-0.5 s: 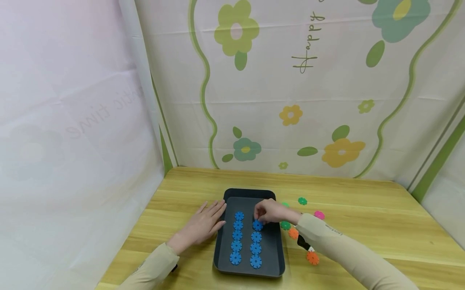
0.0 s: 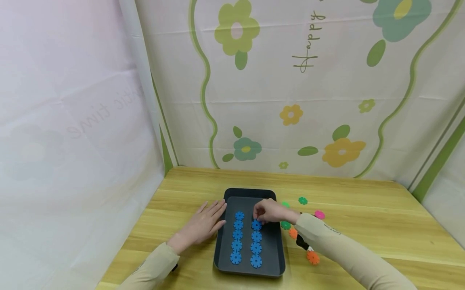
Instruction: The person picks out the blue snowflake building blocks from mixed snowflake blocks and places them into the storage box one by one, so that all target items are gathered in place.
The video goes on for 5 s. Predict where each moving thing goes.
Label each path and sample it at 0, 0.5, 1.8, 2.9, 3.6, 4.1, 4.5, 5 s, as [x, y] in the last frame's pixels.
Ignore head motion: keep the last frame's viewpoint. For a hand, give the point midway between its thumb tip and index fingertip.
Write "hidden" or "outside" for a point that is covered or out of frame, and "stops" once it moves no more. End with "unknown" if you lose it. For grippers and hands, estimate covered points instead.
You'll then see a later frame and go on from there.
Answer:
blue snowflake block: hidden hidden [306, 236] [288, 214] [260, 215] [257, 215] stops
right hand: [257, 221] [259, 222] [304, 233] [290, 212] [262, 212] [258, 212] stops

